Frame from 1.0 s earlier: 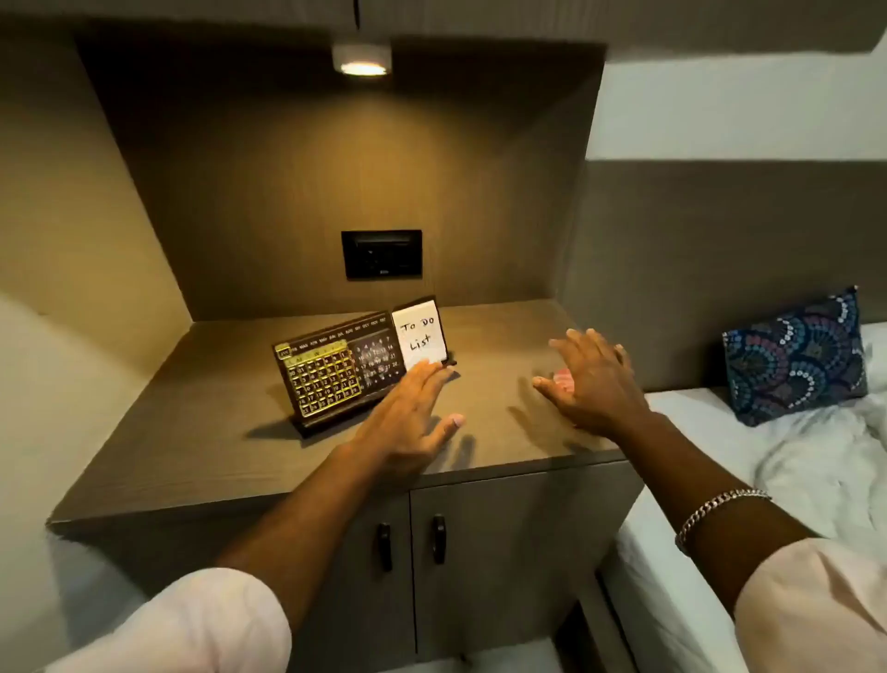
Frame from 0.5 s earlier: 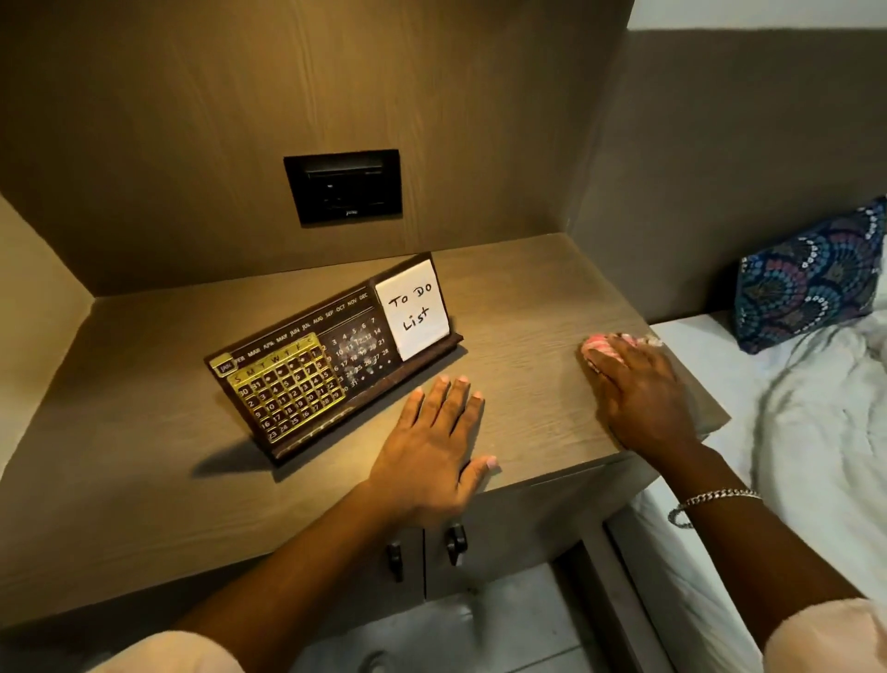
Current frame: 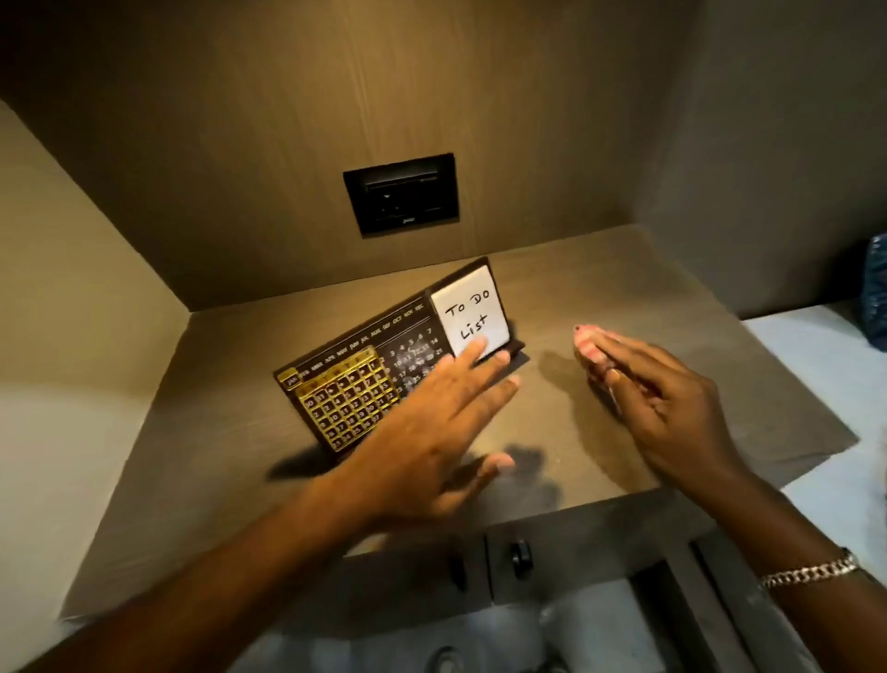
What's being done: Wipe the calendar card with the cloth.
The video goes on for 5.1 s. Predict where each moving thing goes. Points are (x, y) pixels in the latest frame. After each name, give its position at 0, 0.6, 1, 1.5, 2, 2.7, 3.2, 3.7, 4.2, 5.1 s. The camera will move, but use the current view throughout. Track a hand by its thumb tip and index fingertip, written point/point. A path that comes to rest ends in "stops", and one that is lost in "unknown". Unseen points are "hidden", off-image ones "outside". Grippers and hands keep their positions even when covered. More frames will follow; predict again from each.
red and white checked cloth: (593, 350) (445, 354) (400, 359) (433, 347) (432, 365) (437, 394) (455, 391) (453, 390) (497, 376) hidden
brown desk calendar with to-do list card: (395, 361) (410, 357) (414, 358) (419, 359) (426, 361) (431, 366) (434, 374) (434, 375) (450, 372) (456, 379)
left hand: (513, 451)/(518, 372) (375, 370)/(409, 287) unknown
right hand: (609, 372)/(597, 327) (439, 359)/(451, 321) (387, 376)/(404, 343) (425, 365)/(436, 336) (425, 381)/(431, 355) (419, 442)/(415, 415) (452, 419)/(450, 399) (453, 415)/(440, 397) (502, 399)/(492, 384) (572, 349)/(580, 338)

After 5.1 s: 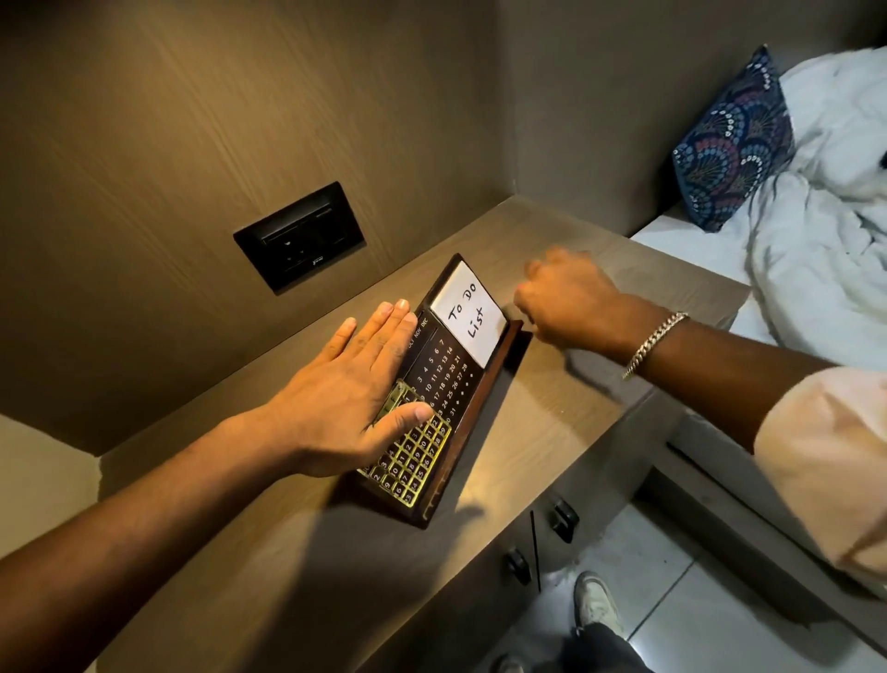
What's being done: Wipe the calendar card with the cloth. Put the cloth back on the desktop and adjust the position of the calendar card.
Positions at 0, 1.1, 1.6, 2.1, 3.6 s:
red and white checked cloth: hidden (456, 356) (465, 347) (561, 314) (646, 286)
brown desk calendar with to-do list card: (441, 383) (441, 382) (445, 379) (450, 376) (346, 310)
left hand: (431, 409)/(413, 310) (443, 418)/(418, 307) (449, 401)/(428, 304) (457, 392)/(427, 300) (259, 351)/(285, 343)
right hand: (527, 311)/(528, 300) (483, 381)/(454, 355) (473, 360)/(455, 332) (563, 291)/(546, 263) (430, 290)/(436, 268)

